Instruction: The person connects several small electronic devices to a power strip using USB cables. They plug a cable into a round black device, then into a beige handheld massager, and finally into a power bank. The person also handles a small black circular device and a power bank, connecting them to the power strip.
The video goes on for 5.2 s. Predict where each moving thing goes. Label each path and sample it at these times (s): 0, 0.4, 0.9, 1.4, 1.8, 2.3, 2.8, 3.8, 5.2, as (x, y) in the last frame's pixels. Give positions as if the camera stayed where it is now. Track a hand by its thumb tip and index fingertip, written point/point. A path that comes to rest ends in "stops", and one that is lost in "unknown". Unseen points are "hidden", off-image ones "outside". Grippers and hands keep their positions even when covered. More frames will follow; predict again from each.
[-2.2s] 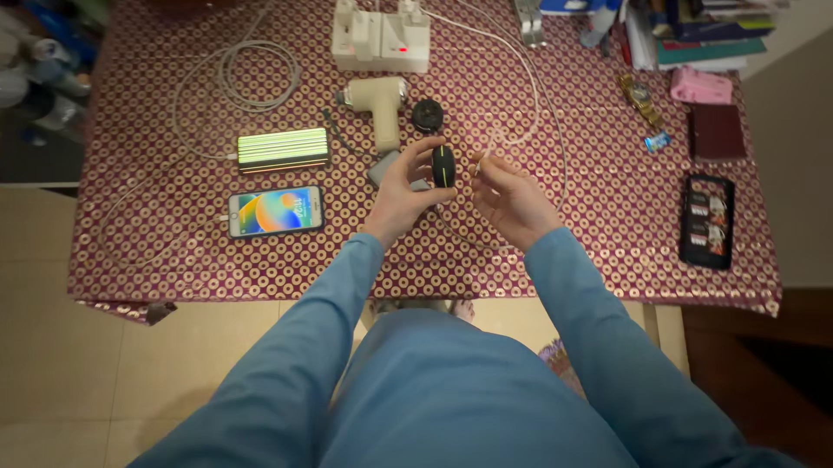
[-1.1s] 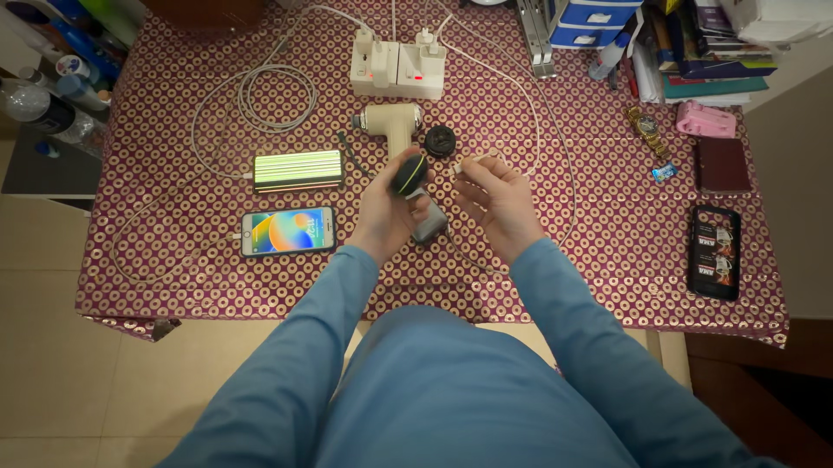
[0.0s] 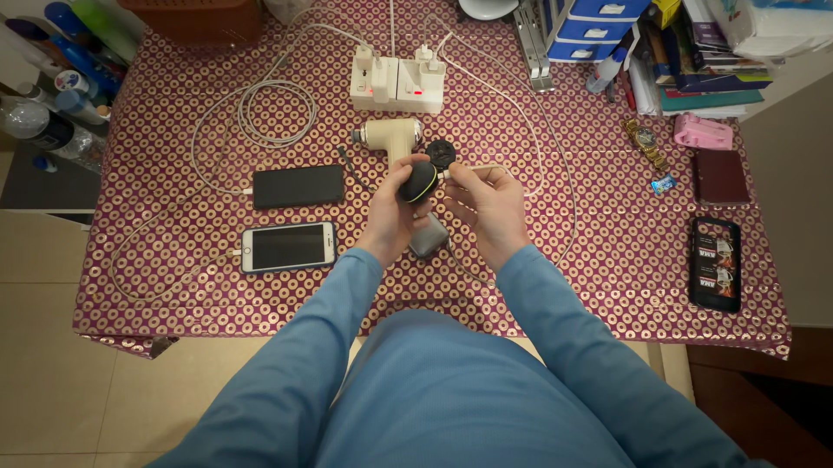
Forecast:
black earbud case with yellow stripe: (418, 182) (420, 182) (421, 183) (431, 181) (439, 186) (451, 183) (451, 185) (451, 184) (463, 172)
white charging cable: (531, 127) (530, 128) (530, 129) (531, 129) (532, 129) (534, 132) (536, 133) (538, 135) (594, 139)
left hand: (406, 169)/(423, 160) (410, 168)/(428, 158) (411, 171)/(430, 163) (421, 167)/(432, 165) (435, 160)/(451, 185) (435, 165)/(450, 190) (434, 166)/(452, 189) (437, 174)/(454, 172) (459, 169)/(451, 154)
right hand: (459, 168)/(462, 173) (462, 167)/(463, 173) (458, 169)/(462, 175) (461, 173)/(465, 176) (467, 182)/(470, 171) (462, 200)/(465, 170) (462, 201)/(465, 173) (468, 202)/(471, 171) (550, 164)/(598, 137)

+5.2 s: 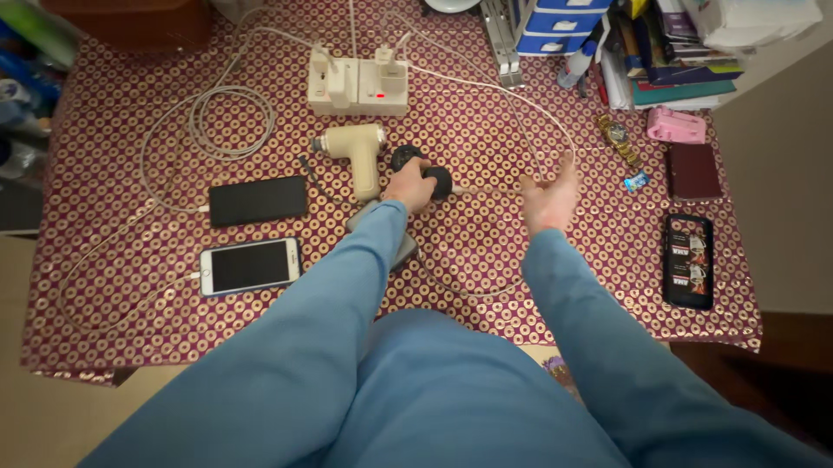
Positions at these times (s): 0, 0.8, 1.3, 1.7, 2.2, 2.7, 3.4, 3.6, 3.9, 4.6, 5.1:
black earbud case with yellow stripe: (437, 182) (452, 154) (448, 160) stops
round black LED cooler: (405, 156) (405, 156) (405, 156) (405, 156) (405, 156) (405, 156) (412, 155) (413, 177) (423, 207) (425, 217) (418, 216)
thin grayish-white charging cable: (531, 153) (531, 153) (531, 153) (502, 256) (522, 267) (527, 267) (545, 250) (549, 245) (548, 245) (538, 255) (535, 262)
gray power bank: (398, 244) (389, 237) (377, 238) (363, 254) (352, 259) (350, 268) (343, 267) (340, 266) stops
left hand: (433, 180)/(425, 163) (372, 208)/(370, 188) (379, 241)/(347, 213) (380, 257)/(341, 215) (377, 268)/(341, 214) (369, 240)/(348, 205) (406, 184)/(421, 148) (398, 180)/(409, 160) (418, 226)/(420, 188) (429, 236)/(418, 201) (405, 197)/(424, 228)
right hand: (525, 174)/(573, 145) (457, 182)/(467, 145) (379, 274)/(400, 228) (411, 286)/(408, 259) (437, 289)/(447, 281) (436, 266)/(441, 257) (447, 257)/(450, 256) (455, 257)/(455, 258) (451, 253)/(452, 253) (455, 243)/(453, 245) (446, 245)/(446, 246)

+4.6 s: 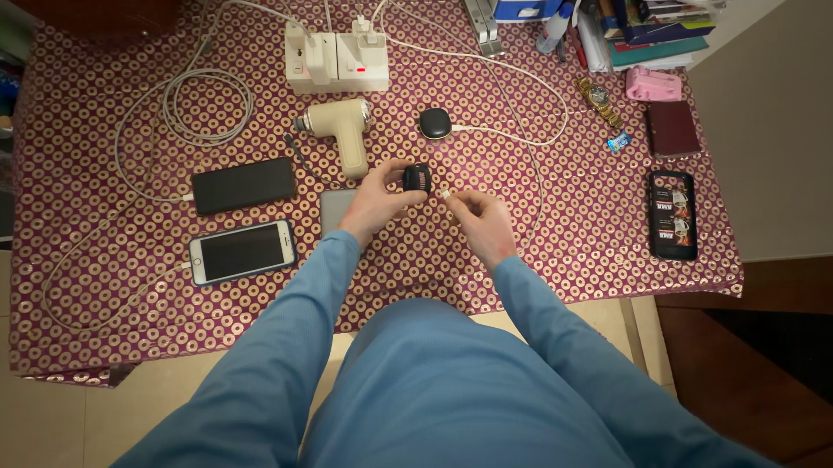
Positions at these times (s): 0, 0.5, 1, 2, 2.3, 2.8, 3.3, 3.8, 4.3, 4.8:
round black LED cooler: (416, 179) (410, 179) (415, 185) (420, 181) (423, 186) (424, 194) (425, 193) (429, 196) (423, 212) (420, 215)
left hand: (423, 196)/(409, 164) (396, 158)/(417, 189) (412, 164)/(411, 185) (429, 169)/(404, 169) (435, 176)/(406, 173) (416, 218)/(420, 174) (424, 205)/(420, 169) (416, 192)/(421, 178) (415, 218)/(408, 196) (412, 227)/(405, 196)
right hand: (449, 201)/(446, 205) (441, 202)/(440, 204) (434, 204)/(439, 202) (438, 202)/(443, 204) (441, 204)/(446, 204) (435, 221)/(438, 182) (430, 217)/(439, 165) (441, 204)/(432, 182) (438, 224)/(437, 199) (430, 235)/(435, 203)

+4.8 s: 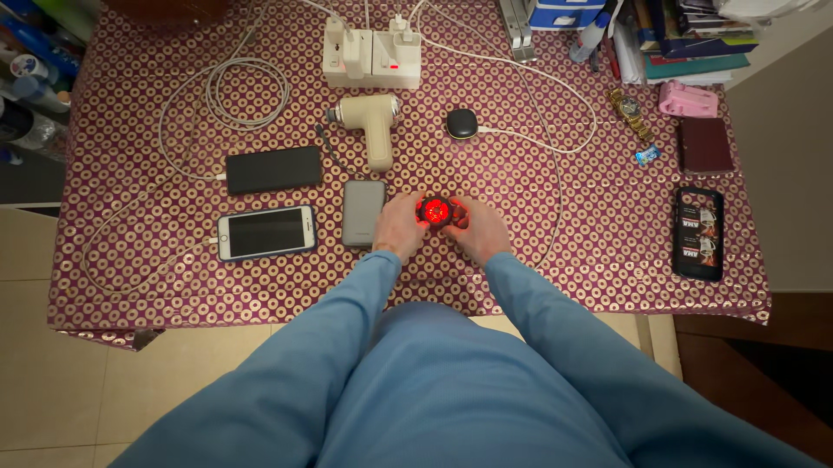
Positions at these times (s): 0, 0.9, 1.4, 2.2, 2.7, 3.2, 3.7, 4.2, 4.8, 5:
round black LED cooler: (436, 212) (413, 209) stops
thin grayish-white charging cable: (561, 192) (540, 192) stops
gray power bank: (363, 212) (359, 205) (354, 216) (331, 219) (354, 227) (326, 216) stops
short dark gray cable: (333, 156) (333, 156) (333, 156) (346, 134) (384, 141) (388, 159) (391, 160) (370, 167) stops
beige handheld massager: (371, 121) (371, 121) (371, 121) (371, 121) (371, 121) (334, 121) (358, 128) (309, 112) (320, 102) (321, 100)
left hand: (427, 224)/(422, 193) (350, 208)/(336, 192) (350, 232)/(334, 184) (347, 169)/(366, 182) (380, 163)/(388, 192) (353, 131)/(322, 134) (355, 142)/(352, 141) (314, 134)/(319, 119) (338, 135)/(328, 104) (339, 133)/(329, 105)
right hand: (444, 232)/(452, 202) (405, 213)/(412, 202) (359, 208)/(372, 191) (334, 230)/(371, 202) (407, 144)/(393, 142) (382, 128)/(373, 137) (386, 129)/(377, 139) (352, 132)/(344, 147) stops

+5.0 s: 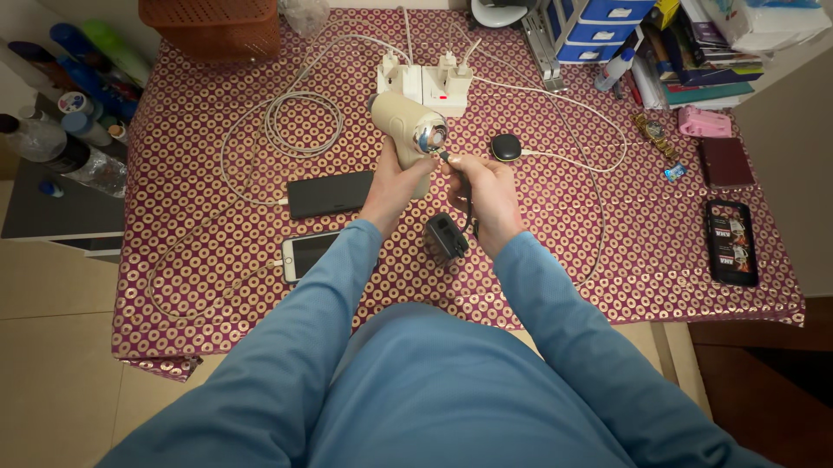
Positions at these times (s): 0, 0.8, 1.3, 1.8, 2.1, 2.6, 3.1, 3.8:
short dark gray cable: (467, 194) (468, 192) (470, 192) (470, 193) (470, 188) (457, 185) (456, 188) (446, 183)
beige handheld massager: (407, 131) (409, 127) (411, 126) (413, 127) (414, 135) (413, 150) (422, 156) (406, 160)
left hand: (433, 162)/(418, 136) (434, 164)/(425, 132) (436, 161)/(426, 132) (435, 162)/(424, 128) (434, 169)/(423, 145) (432, 176)/(429, 160) (438, 180)/(438, 169) (423, 180)/(421, 173)
right hand: (457, 159)/(448, 174) (459, 160)/(448, 171) (458, 160)/(448, 169) (460, 161)/(449, 171) (463, 154)/(452, 168) (480, 154)/(459, 170) (477, 161)/(459, 171) (433, 269)/(461, 225)

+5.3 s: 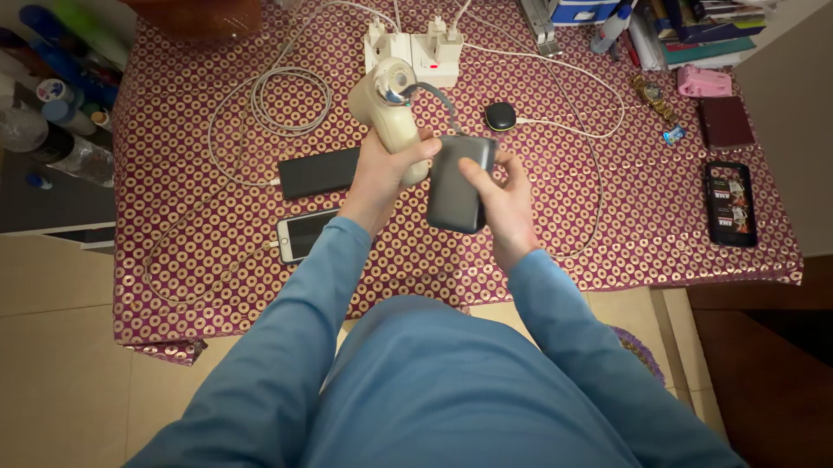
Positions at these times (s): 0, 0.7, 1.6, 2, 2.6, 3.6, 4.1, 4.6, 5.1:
gray power bank: (461, 183) (479, 154) (462, 175) (455, 189) (443, 198) (448, 197) (447, 192) (447, 193) (447, 201)
short dark gray cable: (441, 97) (440, 90) (465, 90) (439, 140) (443, 154) (443, 154) (441, 142) (445, 143) (474, 147)
beige handheld massager: (392, 110) (394, 106) (408, 91) (412, 110) (413, 134) (409, 135) (408, 126) (408, 125) (412, 115)
left hand: (435, 145)/(417, 124) (432, 134)/(423, 127) (446, 132)/(442, 114) (442, 153)/(433, 126) (438, 172)/(431, 149) (433, 171)/(428, 153) (431, 158)/(425, 141) (433, 158)/(427, 141) (436, 156)/(411, 126)
right hand: (467, 162)/(479, 155) (511, 119)/(461, 128) (457, 212)/(476, 129) (442, 218)/(468, 157) (458, 196)/(454, 173) (451, 189)/(451, 171) (428, 217)/(457, 159) (429, 209)/(452, 154) (452, 144)/(456, 132)

